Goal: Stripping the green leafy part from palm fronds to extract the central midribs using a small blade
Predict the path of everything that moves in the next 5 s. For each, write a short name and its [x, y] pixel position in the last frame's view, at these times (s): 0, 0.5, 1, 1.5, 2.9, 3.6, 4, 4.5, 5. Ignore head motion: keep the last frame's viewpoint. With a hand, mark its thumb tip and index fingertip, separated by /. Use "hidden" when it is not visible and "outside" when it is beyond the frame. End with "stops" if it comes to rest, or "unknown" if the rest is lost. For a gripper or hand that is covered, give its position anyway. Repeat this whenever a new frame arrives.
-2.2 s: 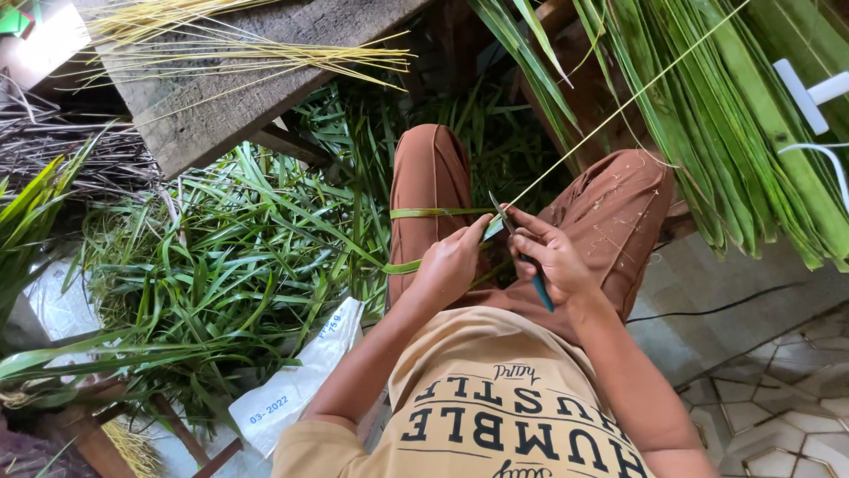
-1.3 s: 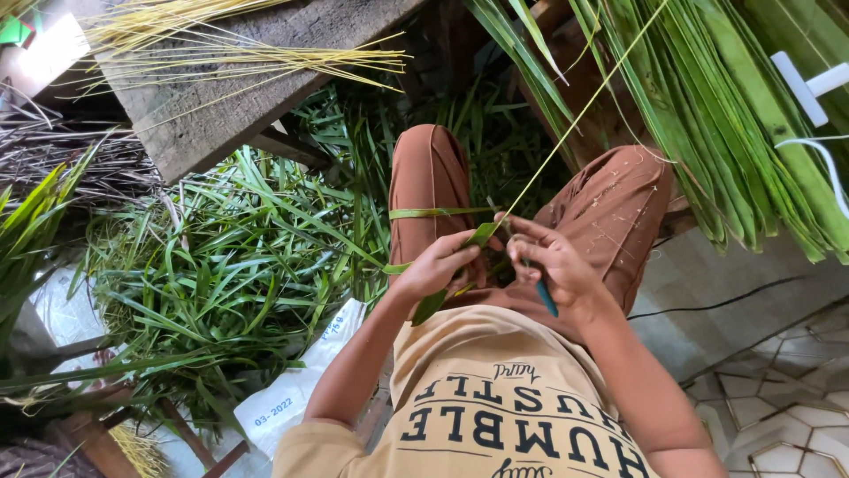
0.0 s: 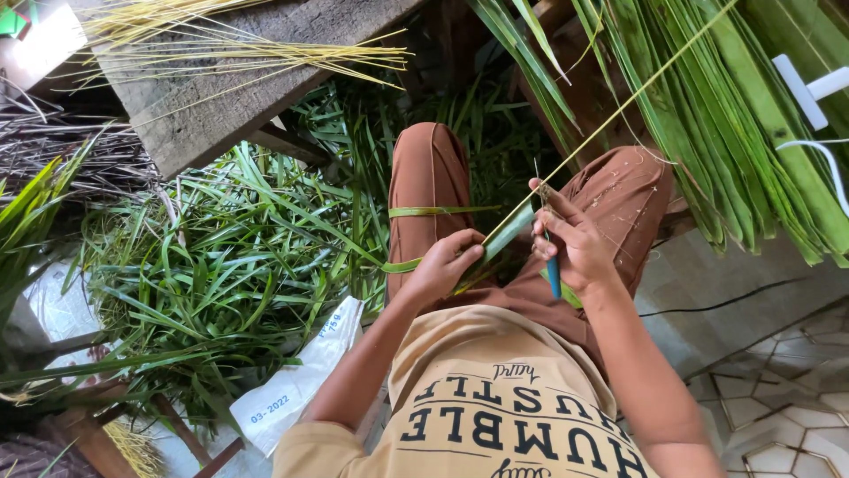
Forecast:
small knife with blue handle: [547, 231] [521, 255] [527, 259] [524, 254] [519, 258] [519, 256] [582, 208] [519, 255] [566, 238]
thin yellow palm midrib with leaf remnants: [584, 143] [567, 141] [596, 138] [576, 141] [554, 142] [571, 141] [537, 134] [404, 225] [424, 213]
left hand: [481, 252]/[489, 244] [496, 241]/[495, 236] [490, 233]/[490, 249] [493, 244]/[502, 235] [478, 235]/[492, 240] [480, 246]/[485, 245] [472, 230]/[486, 228] [498, 203]/[488, 197] [488, 221]/[500, 214]
right hand: [544, 216]/[535, 180] [512, 244]/[507, 219] [516, 247]/[509, 217] [515, 245]/[513, 213] [511, 244]/[501, 215] [508, 243]/[501, 210] [590, 181]/[591, 152] [516, 238]/[515, 205] [565, 218]/[563, 224]

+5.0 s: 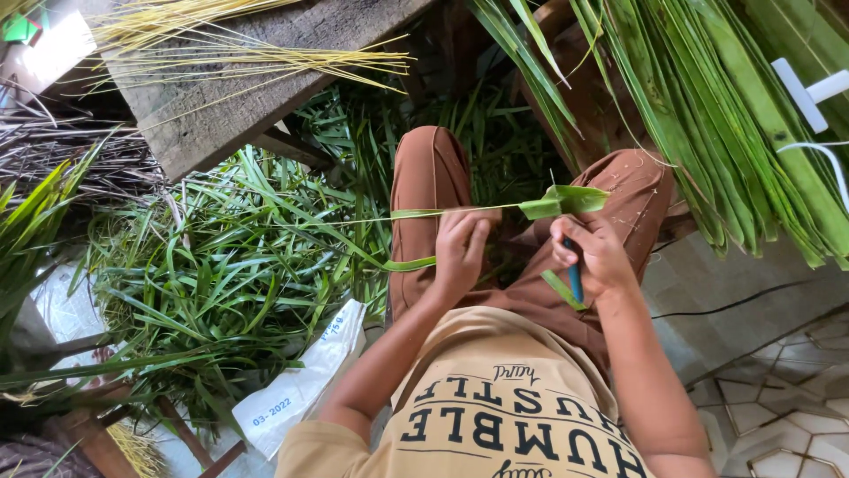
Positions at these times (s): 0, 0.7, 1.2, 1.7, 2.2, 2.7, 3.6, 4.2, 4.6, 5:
small knife with blue handle: [566, 239] [541, 235] [551, 192] [543, 214] [507, 243] [534, 223] [543, 226] [544, 225] [521, 246] [547, 232]
thin yellow palm midrib with leaf remnants: [424, 214] [465, 232] [491, 251] [473, 240] [474, 227] [487, 241] [473, 240] [486, 245] [490, 234] [482, 246]
left hand: [488, 221]/[500, 214] [507, 228]/[518, 223] [490, 252]/[502, 250] [469, 250]/[474, 244] [484, 220]/[487, 213] [490, 236]/[500, 233] [469, 239]/[482, 238] [486, 248]/[491, 240] [487, 238]/[492, 231] [476, 252]/[481, 245]
right hand: [565, 219]/[563, 225] [535, 234]/[559, 188] [549, 198]/[552, 151] [542, 190]/[538, 180] [496, 235]/[506, 190] [524, 206]/[542, 167] [537, 203]/[529, 179] [538, 208]/[536, 181] [515, 231]/[511, 198] [542, 209]/[529, 183]

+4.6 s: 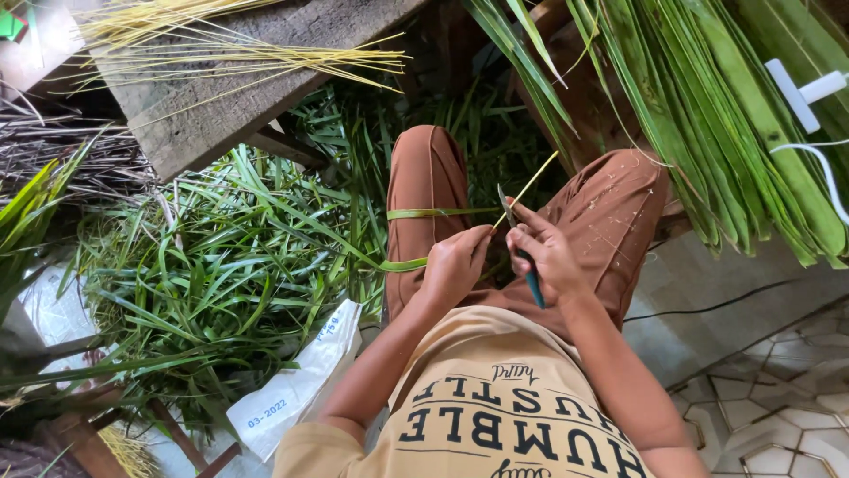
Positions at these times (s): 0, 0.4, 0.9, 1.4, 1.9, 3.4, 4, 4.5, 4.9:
small knife with blue handle: [520, 246] [546, 231] [521, 251] [555, 220] [570, 200] [525, 239] [620, 248] [709, 204] [716, 206]
thin yellow palm midrib with leaf remnants: [490, 234] [481, 246] [493, 241] [486, 248] [458, 257] [472, 236] [338, 69] hidden hidden
left hand: [486, 238]/[491, 230] [475, 252]/[481, 244] [491, 247]/[497, 241] [482, 260]/[488, 248] [456, 267]/[460, 256] [467, 244]/[474, 233] [406, 73]/[405, 76] [391, 109]/[395, 96] [464, 202]/[461, 198]
right hand: [514, 231]/[510, 198] [541, 209]/[529, 183] [513, 240]/[512, 206] [548, 199]/[540, 174] [567, 179]/[569, 150] [517, 225]/[509, 191] [605, 229]/[612, 206] [688, 191]/[691, 185] [696, 193]/[714, 192]

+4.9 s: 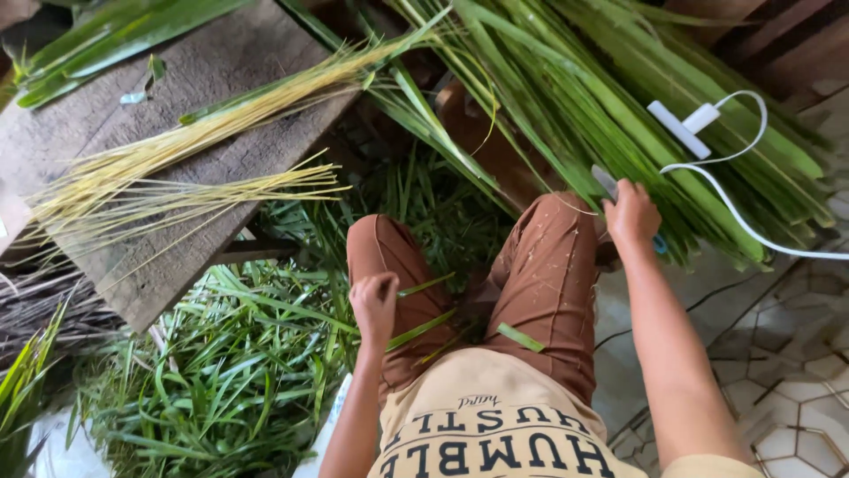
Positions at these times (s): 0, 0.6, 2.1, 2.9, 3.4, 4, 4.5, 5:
small knife with blue handle: [626, 208] [622, 204] [474, 326] [455, 318] [468, 307] [455, 299] [459, 287] [465, 284]
long green palm leaflet: hidden hidden [492, 179] [457, 179] [452, 185] [456, 180] [472, 183] [462, 195]
left hand: [400, 279]/[397, 277] [430, 302]/[430, 296] [451, 314]/[452, 306] [427, 312]/[431, 310] [430, 335]/[429, 335] [451, 320]/[428, 282] [412, 350]/[396, 308] [410, 347]/[407, 318]
right hand: [606, 202]/[620, 196] [608, 199]/[615, 194] [463, 307]/[452, 284] [443, 315]/[434, 291] [457, 297]/[447, 266] [449, 288]/[441, 258] [452, 274]/[447, 244] [456, 270]/[454, 239]

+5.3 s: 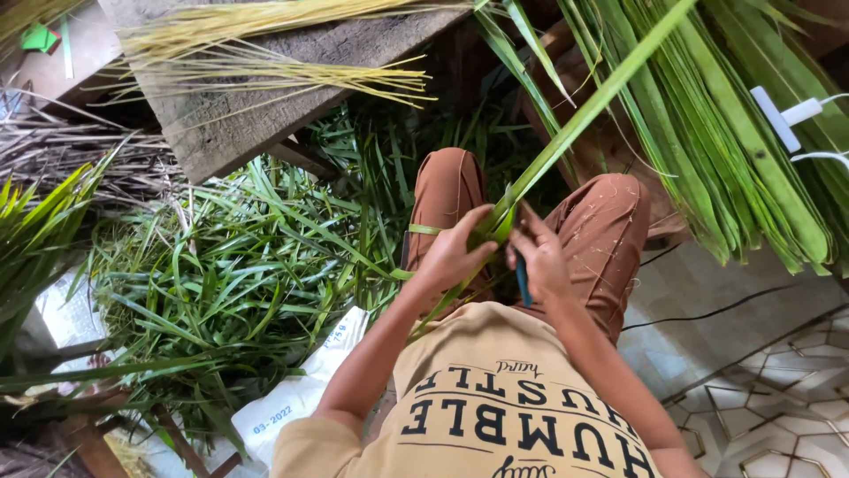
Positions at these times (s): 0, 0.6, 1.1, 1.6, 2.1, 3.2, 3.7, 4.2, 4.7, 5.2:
small knife with blue handle: [517, 246] [526, 240] [549, 229] [561, 227] [532, 242] [555, 236] [517, 249] [513, 258] [519, 257] [549, 232]
long green palm leaflet: [578, 126] [567, 150] [556, 175] [524, 218] [522, 207] [446, 175] [501, 216] [505, 220] [509, 223] [496, 242]
left hand: [495, 250]/[493, 207] [507, 262]/[502, 205] [478, 268]/[482, 230] [474, 269]/[478, 239] [502, 243]/[510, 202] [437, 195]/[443, 183] [490, 232]/[492, 214] [496, 223]/[499, 238] [497, 219]/[498, 236] [486, 243]/[485, 259]
right hand: [513, 230]/[521, 199] [524, 224]/[532, 192] [545, 212]/[556, 180] [559, 210]/[573, 176] [528, 230]/[541, 195] [550, 217]/[546, 204] [515, 235]/[513, 200] [508, 251]/[505, 211] [516, 247]/[509, 211] [550, 219]/[549, 179]

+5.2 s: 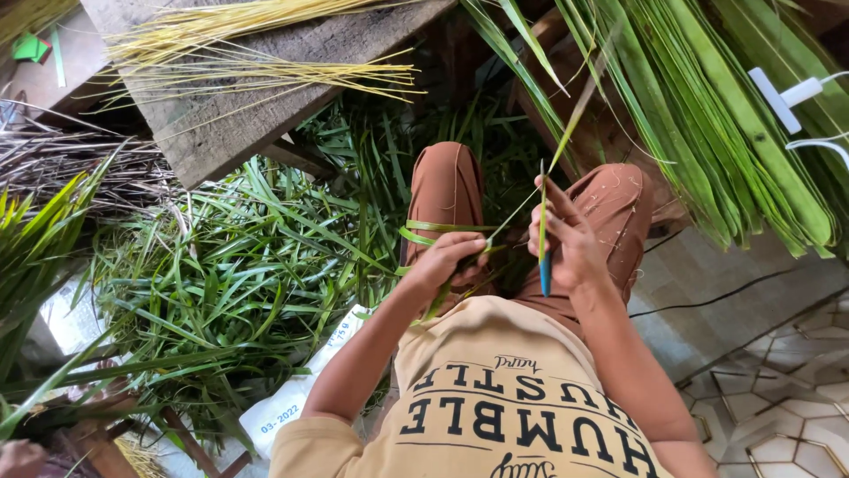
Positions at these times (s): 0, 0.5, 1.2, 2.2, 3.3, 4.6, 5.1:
small knife with blue handle: [544, 228] [556, 199] [569, 212] [600, 195] [510, 255] [513, 260] [572, 210]
long green palm leaflet: [491, 240] [442, 243] [464, 222] [433, 228] [499, 223] [486, 226] [471, 238]
left hand: [481, 241]/[481, 257] [432, 248]/[433, 259] [464, 222]/[465, 241] [430, 226]/[434, 236] [486, 225]/[491, 236] [475, 231]/[477, 240] [458, 240]/[461, 248]
right hand: [544, 215]/[543, 174] [553, 175]/[562, 145] [574, 188]/[571, 177] [604, 171]/[615, 138] [501, 247]/[496, 216] [503, 250]/[497, 212] [569, 184]/[559, 182]

